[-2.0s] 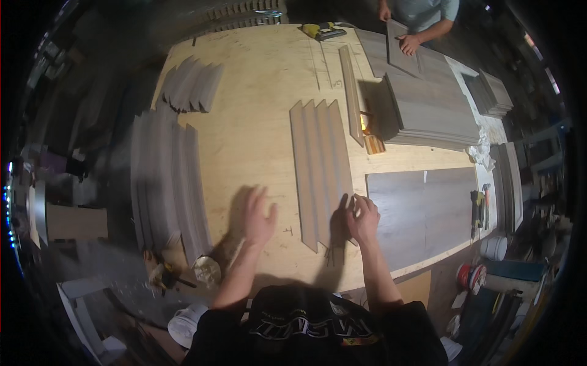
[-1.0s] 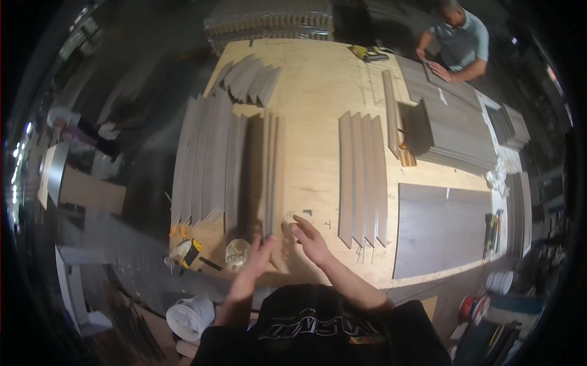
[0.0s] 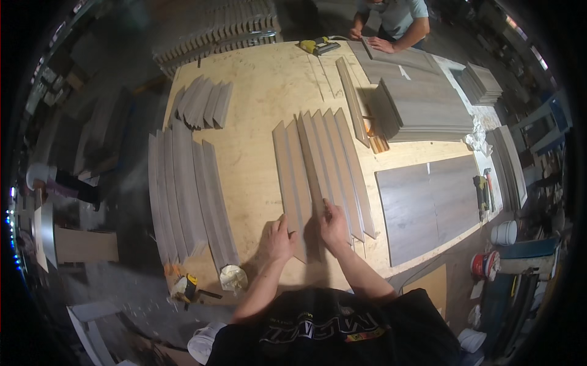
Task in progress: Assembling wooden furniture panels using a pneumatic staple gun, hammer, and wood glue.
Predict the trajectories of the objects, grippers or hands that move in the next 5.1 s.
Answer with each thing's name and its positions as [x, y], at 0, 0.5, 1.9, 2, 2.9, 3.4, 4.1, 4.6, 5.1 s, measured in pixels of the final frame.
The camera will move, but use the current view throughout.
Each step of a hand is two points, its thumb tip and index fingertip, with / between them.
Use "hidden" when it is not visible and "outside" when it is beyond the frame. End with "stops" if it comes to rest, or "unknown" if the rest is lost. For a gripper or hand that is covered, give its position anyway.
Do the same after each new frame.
long mitered wood strip: [288, 189] [266, 192] [289, 185] stops
long mitered wood strip: hidden hidden [216, 197] [216, 197] [267, 173] [275, 185] stops
long mitered wood strip: hidden hidden hidden hidden [264, 172] [249, 189] [266, 190] [263, 185] [263, 185]
left hand: [296, 234]/[284, 216] [280, 221]/[271, 208] [237, 241]/[212, 229] [238, 239]/[212, 228] [267, 225]/[254, 211] [261, 223]/[245, 206] [275, 228]/[263, 209] [276, 281]/[273, 275] [249, 284]/[231, 278]
right hand: [323, 216]/[326, 202] [298, 227]/[299, 215] [328, 225]/[340, 205] [329, 224]/[341, 204] [316, 237]/[323, 217] [318, 238]/[325, 218] [320, 237]/[327, 217] [309, 245]/[311, 226] [247, 278]/[241, 265]

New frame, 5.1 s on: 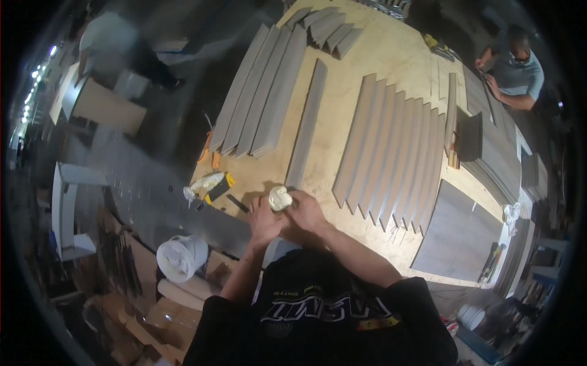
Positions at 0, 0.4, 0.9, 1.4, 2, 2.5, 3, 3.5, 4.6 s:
white plastic glue bag: [280, 198] [355, 183] [449, 197] [464, 143] [455, 119] [456, 131] [457, 163] [453, 206] [452, 125]
left hand: [283, 215]/[269, 200] [340, 200]/[347, 187] [378, 181]/[377, 169] [323, 135]/[320, 122] unknown
right hand: [288, 207]/[287, 191] [342, 200]/[356, 179] [426, 202]/[424, 192] [455, 147]/[453, 142] [445, 119]/[449, 119] [446, 132]/[450, 134] [443, 169]/[446, 169] [433, 213]/[439, 210] [442, 124]/[444, 125]

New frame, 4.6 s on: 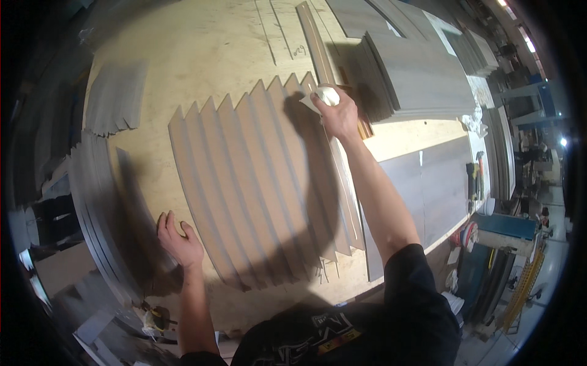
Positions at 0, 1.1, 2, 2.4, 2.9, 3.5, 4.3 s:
white plastic glue bag: [324, 98] [350, 188] [355, 180] [302, 88] [311, 116] [343, 225] [310, 134]
right hand: [312, 99]/[320, 92] [341, 190]/[347, 177] [347, 186]/[354, 172] [285, 88]/[297, 78] [298, 117]/[308, 110] [334, 227]/[340, 212] [296, 137]/[305, 126]

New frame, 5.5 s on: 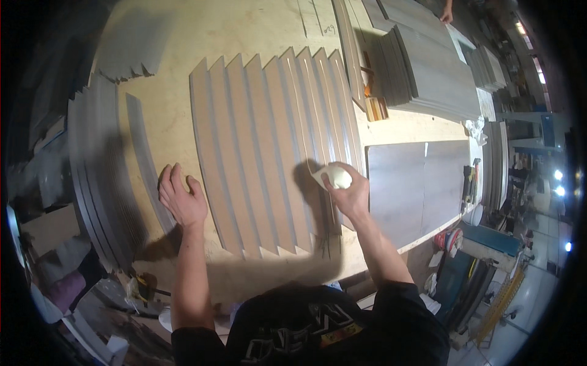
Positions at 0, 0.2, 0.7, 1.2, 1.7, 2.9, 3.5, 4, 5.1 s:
white plastic glue bag: [335, 178] [339, 214] [351, 176] [294, 59] [299, 93] [339, 213] [276, 67] [280, 85] [309, 244]
right hand: [324, 177]/[331, 166] [327, 213]/[334, 201] [335, 174]/[344, 160] [283, 59]/[295, 57] [290, 92]/[301, 87] [325, 210]/[333, 196] [266, 67]/[278, 65] [270, 84]/[283, 80] [300, 245]/[306, 229]

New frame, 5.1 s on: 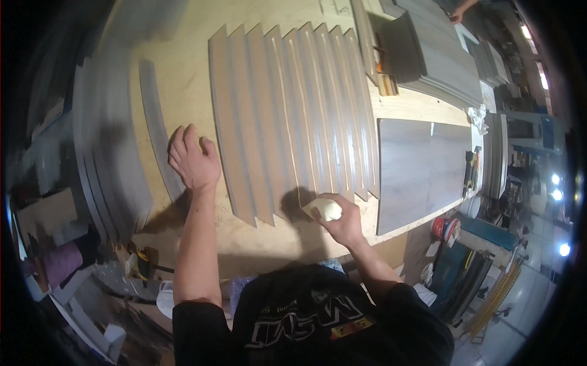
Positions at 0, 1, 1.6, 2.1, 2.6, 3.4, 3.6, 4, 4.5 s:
white plastic glue bag: [325, 210] [217, 247] [161, 235] [155, 236] [155, 236] [155, 236] [155, 236] [155, 236] hidden
short mitered wood strip: hidden hidden hidden hidden hidden [172, 17] [167, 57] [232, 127] [251, 15]
short mitered wood strip: hidden hidden hidden hidden hidden [173, 8] [171, 45] [250, 125] [281, 1]
short mitered wood strip: hidden hidden hidden hidden hidden [177, 10] [176, 51] [257, 130] [291, 2]
short mitered wood strip: hidden hidden hidden hidden hidden [179, 7] [181, 47] [270, 126] outside
short mitered wood strip: hidden hidden hidden hidden hidden [184, 12] [186, 53] [274, 127] [308, 9]
left hand: [203, 140]/[190, 126] [229, 246]/[218, 233] [175, 240]/[164, 229] [126, 199]/[126, 190] [186, 33]/[159, 33] [184, 30]/[171, 18] [171, 74]/[174, 71] [247, 168]/[248, 153] [268, 28]/[262, 32]
right hand: [314, 213]/[320, 197] [228, 247]/[214, 226] [180, 231]/[169, 214] [232, 199]/[228, 184] [253, 199]/[254, 186] [247, 183]/[248, 169] [248, 163]/[247, 152] [258, 150]/[253, 146] [289, 25]/[293, 22]

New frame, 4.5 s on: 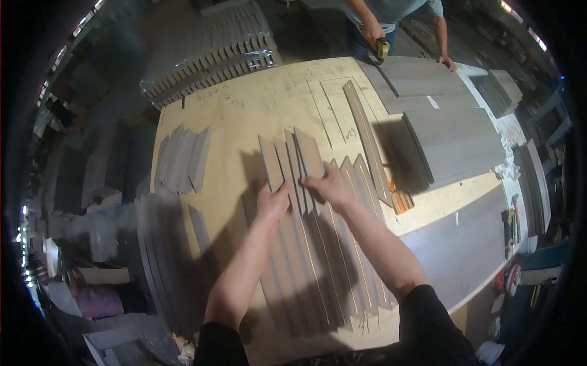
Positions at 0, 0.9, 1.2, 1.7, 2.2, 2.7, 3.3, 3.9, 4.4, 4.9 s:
short mitered wood strip: [272, 167] [271, 144] [274, 142] [278, 144] stops
short mitered wood strip: [285, 172] [293, 142] stops
short mitered wood strip: [294, 167] [307, 133] stops
short mitered wood strip: [305, 165] [318, 127] [327, 124] [318, 129] stops
short mitered wood strip: [313, 164] [325, 127] [335, 124] [336, 127] [331, 128] stops
short mitered wood strip: hidden hidden hidden hidden [202, 152] [216, 147] [271, 146] stops
left hand: [287, 182]/[285, 182] [269, 152]/[262, 148] [274, 153]/[267, 145] [279, 154]/[273, 142] [207, 172]/[198, 160] [222, 162]/[217, 155] [262, 160]/[259, 152] [227, 170]/[219, 161] [223, 227]/[216, 215] [263, 357]/[247, 352]
right hand: [303, 179]/[308, 169] [318, 134]/[326, 129] [329, 128]/[336, 124] [337, 127]/[345, 117] [346, 135]/[347, 124] [345, 149]/[346, 138] [315, 152]/[314, 140] [302, 150]/[311, 132] [335, 195]/[339, 176] [287, 325]/[278, 313]

